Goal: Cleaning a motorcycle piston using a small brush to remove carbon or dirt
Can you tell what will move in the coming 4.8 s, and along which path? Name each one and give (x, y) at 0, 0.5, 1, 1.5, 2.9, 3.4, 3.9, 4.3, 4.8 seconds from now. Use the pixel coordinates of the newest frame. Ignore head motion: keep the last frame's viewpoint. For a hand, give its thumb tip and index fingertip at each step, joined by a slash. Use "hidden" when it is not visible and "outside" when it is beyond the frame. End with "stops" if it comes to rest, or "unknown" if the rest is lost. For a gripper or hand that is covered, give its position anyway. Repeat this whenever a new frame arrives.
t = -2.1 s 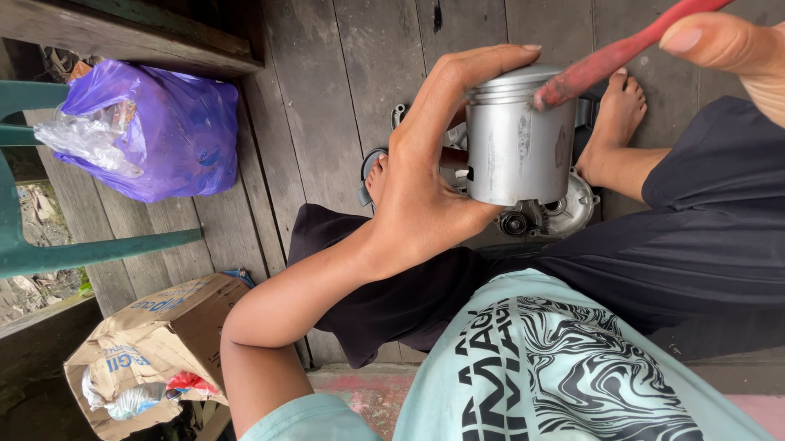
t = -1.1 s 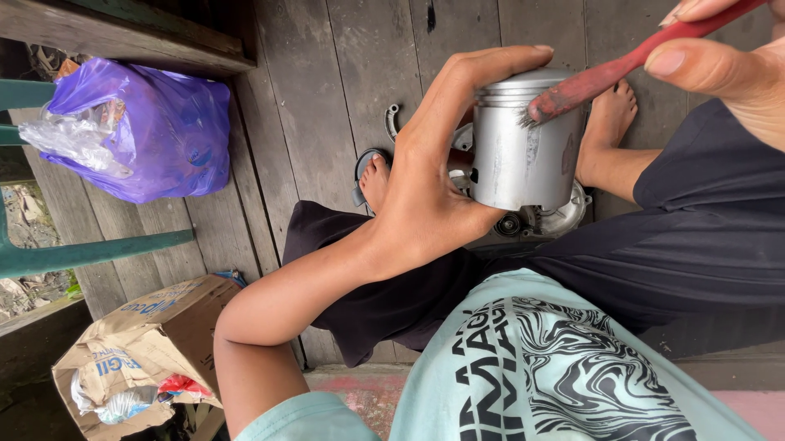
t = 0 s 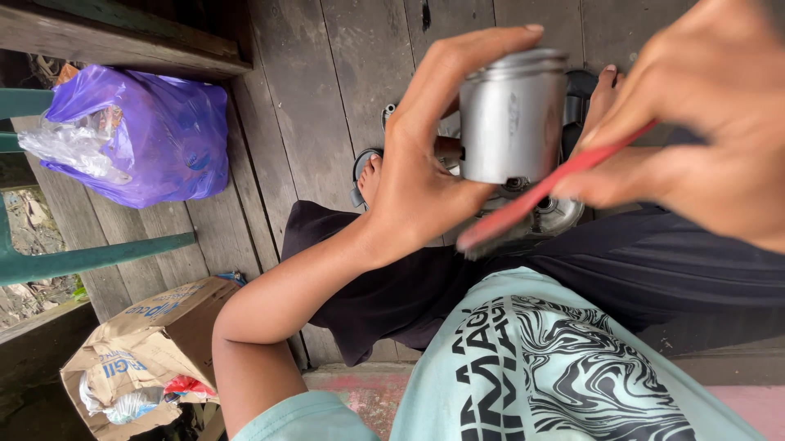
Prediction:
silver piston: (513, 119) (495, 125) (428, 170) (388, 196) (432, 222) stops
small red brush: (574, 167) (563, 162) (591, 157) (572, 158) (578, 145) stops
left hand: (542, 160)/(525, 31) (510, 177)/(493, 42) (441, 200)/(419, 103) (403, 218)/(365, 140) (441, 237)/(444, 178) (443, 233)/(446, 174) stops
right hand: (568, 175)/(612, 140) (579, 170)/(564, 144) (582, 173)/(592, 156) (574, 167)/(546, 161) (573, 158)/(550, 157) stops

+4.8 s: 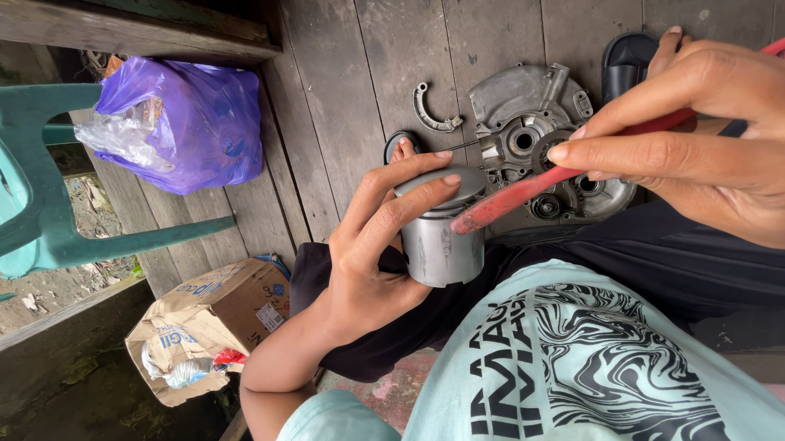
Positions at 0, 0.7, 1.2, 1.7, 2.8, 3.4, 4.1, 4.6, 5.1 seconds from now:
silver piston: (442, 230) (441, 227) (463, 214) (474, 200) (477, 200) (477, 201) (476, 200) (477, 203) (473, 207)
small red brush: (601, 151) (601, 148) (582, 203) (596, 189) (602, 190) (601, 190) (614, 180) (626, 127) (617, 142)
left hand: (457, 241)/(454, 183) (458, 241)/(454, 178) (499, 246)/(477, 169) (517, 229)/(495, 150) (491, 211)/(494, 151) (505, 227)/(498, 154) (494, 212)/(495, 149) (495, 215)/(491, 147) (492, 215)/(486, 152)
right hand: (592, 165)/(567, 168) (586, 169)/(567, 165) (595, 216)/(545, 219) (594, 212)/(551, 209) (580, 210)/(552, 207) (580, 209)/(551, 206) (605, 216)/(566, 200) (659, 65)/(681, 32) (627, 159)/(611, 118)

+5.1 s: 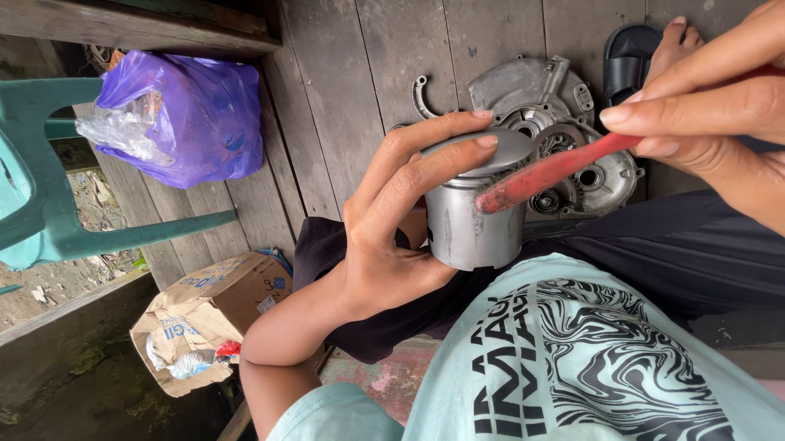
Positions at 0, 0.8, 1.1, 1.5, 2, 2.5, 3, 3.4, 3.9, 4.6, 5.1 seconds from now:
silver piston: (476, 202) (486, 204) (488, 213) (488, 209) (493, 191) (555, 165) (569, 171) (538, 160) (547, 162) (619, 164) (586, 147)
small red brush: (623, 138) (630, 172) (627, 207) (651, 225) (628, 220) (753, 133) (733, 205) (654, 390) outside (650, 352) (653, 261)
left hand: (494, 211)/(489, 146) (507, 214)/(493, 139) (516, 231)/(501, 157) (507, 223)/(505, 153) (515, 210)/(516, 127) (553, 194)/(600, 92) (579, 207)/(620, 102) (522, 182)/(569, 90) (547, 191)/(592, 98) (589, 186)/(667, 110) (609, 138)/(616, 77)
right hand: (633, 155)/(617, 113) (568, 205)/(562, 194) (569, 225)/(554, 219) (558, 302)/(620, 228) (502, 265)/(614, 217) (620, 215)/outside (588, 302)/(741, 213) outside/(666, 395) (726, 301)/outside (541, 414)/(657, 365) (588, 316)/(674, 257)

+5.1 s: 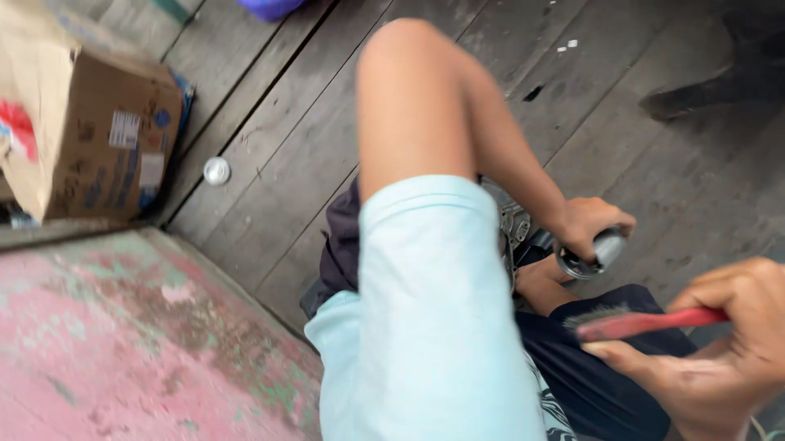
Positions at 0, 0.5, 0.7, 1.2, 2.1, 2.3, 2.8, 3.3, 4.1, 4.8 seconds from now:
silver piston: (591, 249) (584, 245) (590, 255) (605, 265) (606, 225) (634, 206) (779, 155) outside outside outside
small red brush: (675, 320) (756, 353) (753, 340) (748, 320) (737, 181) (735, 181) outside outside outside (756, 196)
left hand: (607, 254)/(649, 225) (575, 247)/(607, 217) (524, 243)/(547, 218) (545, 260)/(572, 229) (590, 246)/(626, 211) (622, 228)/(665, 185) (724, 177)/outside (756, 191)/outside (753, 197)/outside (750, 213)/outside
right hand: (585, 335)/(683, 325) (683, 366)/(730, 355) (696, 349)/(753, 337) (727, 342)/(728, 328) (629, 200)/(715, 189) (639, 190)/(727, 180) outside outside (758, 186)/outside (736, 213)/outside

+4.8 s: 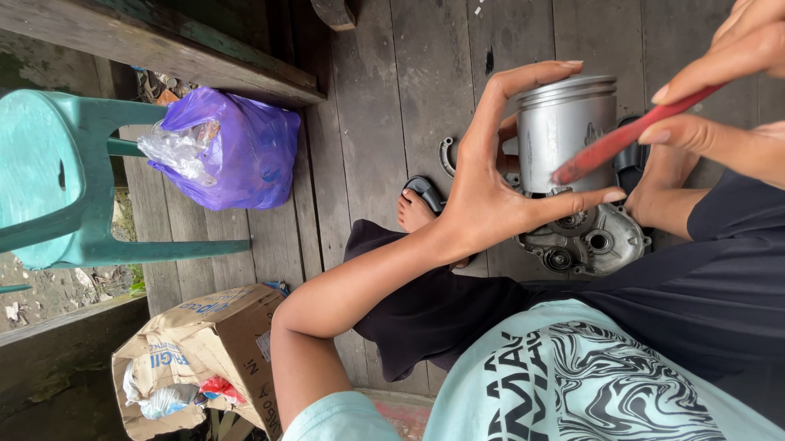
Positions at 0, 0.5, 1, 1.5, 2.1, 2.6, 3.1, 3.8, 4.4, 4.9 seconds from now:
silver piston: (568, 136) (589, 134) (587, 131) (568, 114) (575, 121) (578, 125) (573, 122) (575, 130) (569, 127) (565, 129)
small red brush: (653, 118) (695, 51) (676, 99) (661, 110) (685, 48) (690, 51) (686, 50) (687, 60) (684, 63) (655, 116)
left hand: (606, 201)/(563, 67) (629, 207)/(588, 62) (623, 204)/(583, 62) (607, 183)/(560, 52) (614, 193)/(569, 54) (616, 197)/(573, 59) (614, 194)/(569, 57) (615, 205)/(572, 62) (611, 200)/(565, 61) (607, 201)/(560, 62)
right hand: (652, 141)/(668, 83) (692, 80)/(688, 68) (678, 131)/(700, 74) (664, 135)/(671, 91) (698, 68)/(695, 31) (699, 53)/(689, 35) (694, 49)/(683, 37) (692, 61)/(683, 40) (698, 66)/(701, 51) (664, 129)/(670, 108)

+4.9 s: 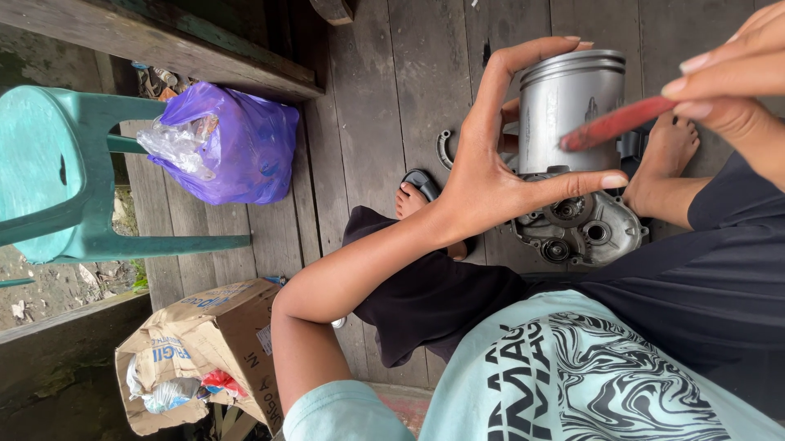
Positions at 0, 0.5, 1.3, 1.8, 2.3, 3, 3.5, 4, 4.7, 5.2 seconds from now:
silver piston: (570, 115) (570, 117) (572, 122) (581, 138) (580, 144) (576, 135) (582, 140) (584, 142) (578, 146) (601, 166)
small red brush: (665, 103) (672, 91) (653, 127) (715, 41) (699, 70) (643, 148) (701, 89) (667, 135) (676, 121) (690, 160)
left hand: (614, 189)/(565, 45) (613, 192)/(566, 49) (612, 199)/(570, 54) (622, 210)/(588, 64) (622, 213)/(585, 73) (617, 204)/(579, 67) (618, 210)/(590, 68) (619, 214)/(593, 72) (611, 216)/(592, 77) (630, 242)/(626, 107)
right hand: (674, 116)/(680, 95) (665, 137)/(682, 100) (651, 149)/(665, 129) (738, 52)/(735, 34) (713, 79)/(717, 62) (636, 173)/(619, 155) (655, 136)/(682, 92) (655, 170)/(644, 139) (651, 139)/(632, 113) (659, 173)/(668, 119)

